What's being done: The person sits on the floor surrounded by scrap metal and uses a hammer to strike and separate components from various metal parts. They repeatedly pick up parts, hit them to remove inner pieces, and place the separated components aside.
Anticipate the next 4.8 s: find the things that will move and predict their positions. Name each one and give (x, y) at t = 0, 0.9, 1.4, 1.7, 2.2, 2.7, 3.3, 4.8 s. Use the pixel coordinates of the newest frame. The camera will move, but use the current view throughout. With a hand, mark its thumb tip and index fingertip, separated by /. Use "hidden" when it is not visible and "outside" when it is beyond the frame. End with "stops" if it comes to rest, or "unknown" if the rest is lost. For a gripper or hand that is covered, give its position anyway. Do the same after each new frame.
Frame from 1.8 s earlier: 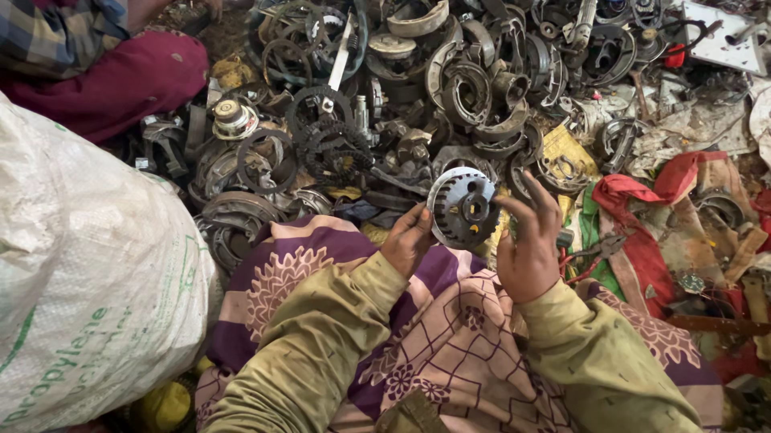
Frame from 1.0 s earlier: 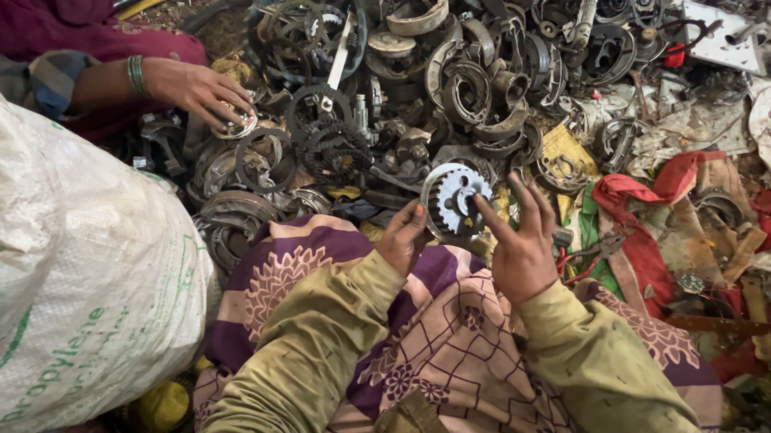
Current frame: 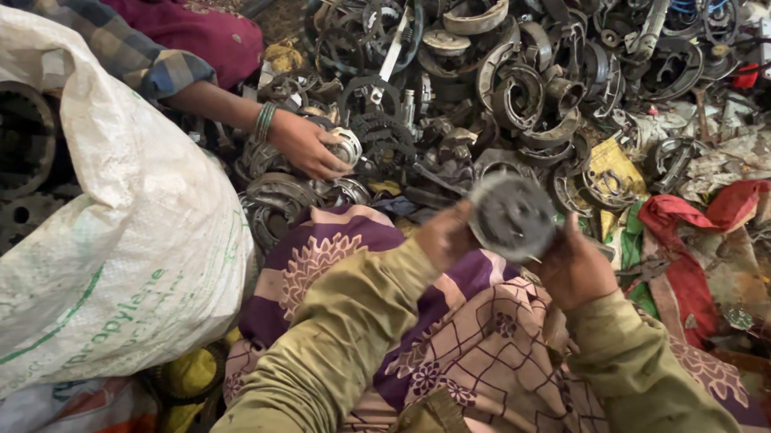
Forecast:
toothed clutch hub: (512, 216) (547, 223) (543, 223) (545, 227) (545, 224) (559, 221) (542, 232) (539, 231)
shiny round metal housing: (340, 148) (340, 148) (478, 203) (517, 222) (512, 216) (437, 166) (517, 223) (511, 222)
left hand: (460, 202)/(493, 203) (313, 159)/(354, 133) (494, 231)/(483, 189) (524, 260)/(521, 210) (519, 254)/(503, 200) (445, 184)/(434, 158) (525, 263)/(507, 191) (524, 256)/(496, 178)
right hand: (574, 217)/(528, 218) (603, 216)/(575, 203) (593, 217)/(570, 210) (586, 221)/(561, 217) (587, 218)/(566, 212) (611, 218)/(582, 217) (579, 226)/(558, 229) (572, 224)/(551, 223)

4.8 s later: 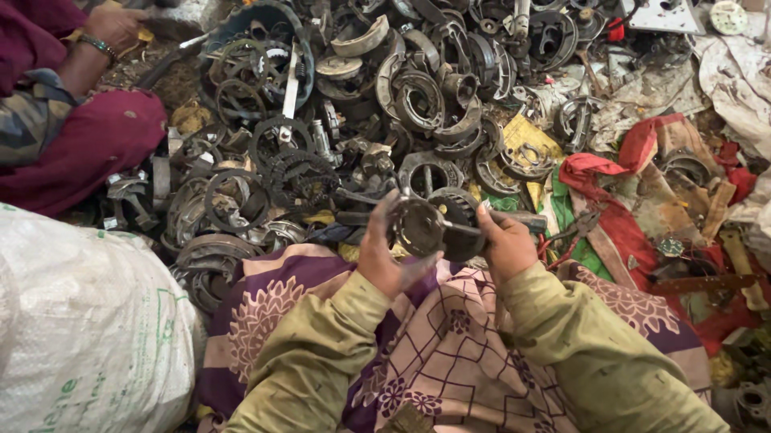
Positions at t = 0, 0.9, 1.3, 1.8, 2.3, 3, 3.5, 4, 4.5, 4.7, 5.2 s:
toothed clutch hub: (459, 223) (460, 220) (451, 219) (470, 216) (468, 213) (460, 219) (431, 218) (438, 219) (439, 220) (440, 223) (430, 221)
shiny round metal housing: (417, 226) (424, 226) (384, 211) (257, 193) (281, 207) (293, 220) stops
left hand: (438, 255)/(390, 189) (439, 261)/(408, 199) (416, 231)/(366, 186) (264, 200)/(265, 187) (280, 203)/(286, 196) (385, 218)/(393, 214) (395, 225)/(403, 215) (409, 232)/(417, 212) (408, 234)/(417, 212) (409, 239)/(414, 217) (401, 232)/(410, 214)
right hand: (484, 208)/(468, 211) (488, 207)/(472, 207) (484, 206)/(466, 210) (510, 201)/(491, 204) (507, 199)/(489, 200) (503, 199)/(482, 202) (485, 200)/(458, 209) (484, 203)/(464, 212) (474, 223)/(465, 211) (487, 209)/(466, 220) (484, 204)/(459, 212)

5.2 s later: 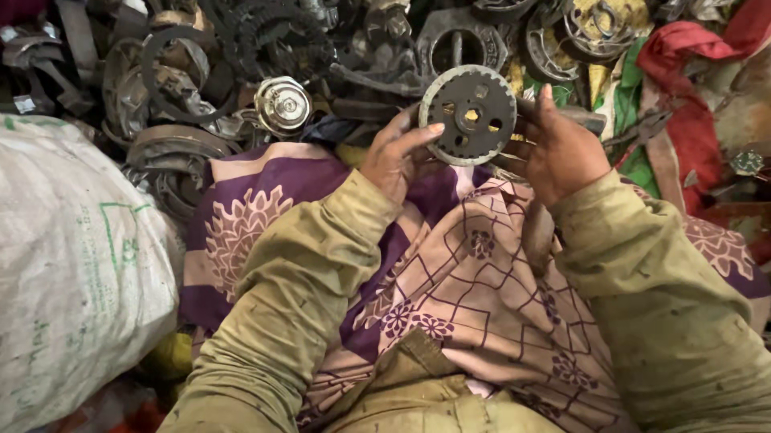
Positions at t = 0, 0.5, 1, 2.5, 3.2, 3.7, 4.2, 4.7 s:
toothed clutch hub: (469, 115) (465, 115) (467, 113) (439, 133) (416, 173) (432, 189) (461, 168) (472, 161)
left hand: (430, 131)/(443, 104) (434, 130)/(440, 105) (436, 130)/(443, 102) (395, 100)/(447, 89) (370, 92)/(468, 102) (406, 122)/(459, 131) (405, 110)/(474, 115) (430, 137)/(467, 122)
right hand: (552, 96)/(507, 104) (554, 92)/(507, 101) (555, 87)/(502, 98) (589, 104)/(496, 109) (497, 162)/(539, 78) (430, 260)/(464, 126) (440, 226)/(534, 92) (446, 220)/(553, 82)

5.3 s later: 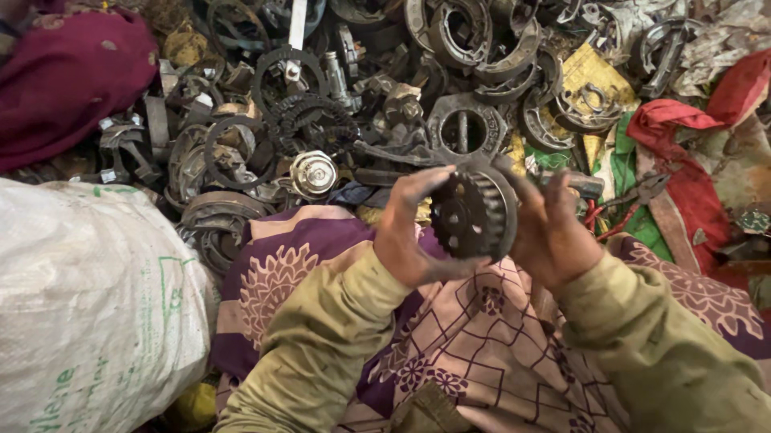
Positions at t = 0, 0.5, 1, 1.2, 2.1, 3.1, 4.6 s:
toothed clutch hub: (473, 213) (486, 223) (373, 73) outside (380, 31) stops
dark cloth rag: (364, 189) (364, 189) (364, 189) (364, 189) (418, 160) (528, 162) (585, 159)
left hand: (482, 264)/(441, 173) (490, 276)/(454, 191) (346, 59)/(341, 70) (369, 27)/(364, 25) (410, 140)/(410, 146) (547, 227)/(556, 181) (528, 202)/(576, 170)
right hand: (572, 180)/(491, 167) (541, 178)/(473, 184) (582, 135)/(550, 134) (574, 137)/(543, 135) (569, 140)/(550, 141) (605, 140)/(537, 132) (622, 132)/(573, 128)

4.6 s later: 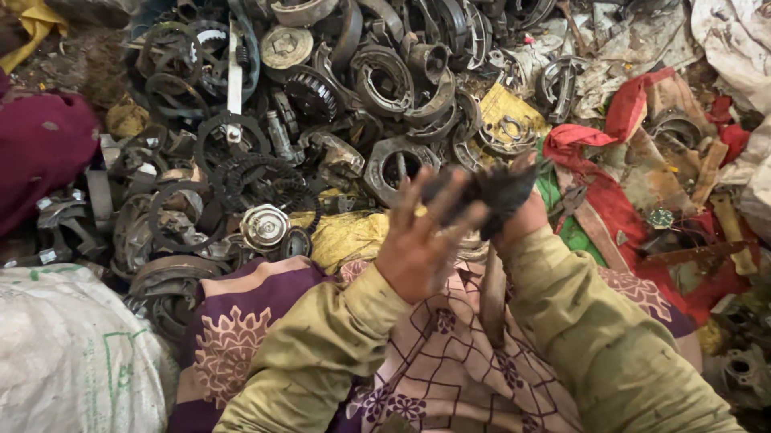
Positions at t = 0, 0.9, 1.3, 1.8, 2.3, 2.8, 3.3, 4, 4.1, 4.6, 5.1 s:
dark cloth rag: (488, 195) (381, 207) (457, 214) (443, 216) (407, 205) (379, 188) (454, 230) (288, 229) stops
small cylindrical metal cup: (428, 60) (428, 60) (428, 60) (428, 60) (428, 60) (428, 60) (428, 60) (428, 60) (427, 57) (425, 44) (341, 233)
left hand: (454, 235)/(482, 206) (320, 160)/(362, 169) (479, 238)/(479, 198) (493, 257)/(472, 193) (416, 200)/(408, 191) (336, 164)/(366, 148) (444, 242)/(450, 198) (395, 96)/(394, 43) (415, 56)/(432, 15) (436, 57)/(435, 13) (323, 205)/(370, 213)
right hand: (529, 161)/(489, 161) (436, 247)/(429, 174) (461, 184)/(455, 174) (525, 167)/(441, 164) (498, 191)/(410, 211) (458, 199)/(449, 170) (475, 197)/(461, 192) (393, 265)/(407, 244) (398, 267)/(406, 245) (405, 259)/(419, 243) (402, 265)/(410, 241)

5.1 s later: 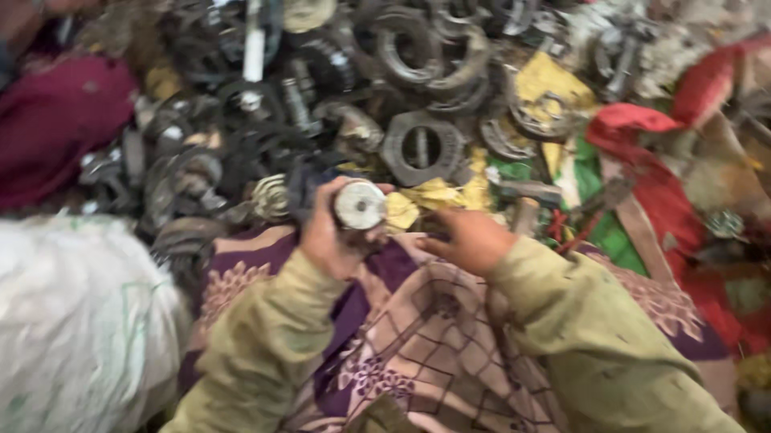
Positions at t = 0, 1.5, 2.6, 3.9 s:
small cylindrical metal cup: (359, 207) (422, 227) (422, 228) (398, 201)
left hand: (341, 178)/(388, 189) (385, 202)/(424, 237) (389, 206)/(423, 240) (416, 220)/(395, 186)
right hand: (419, 244)/(431, 221) (450, 201)/(441, 213) (475, 194)/(450, 203) (454, 177)/(425, 164)

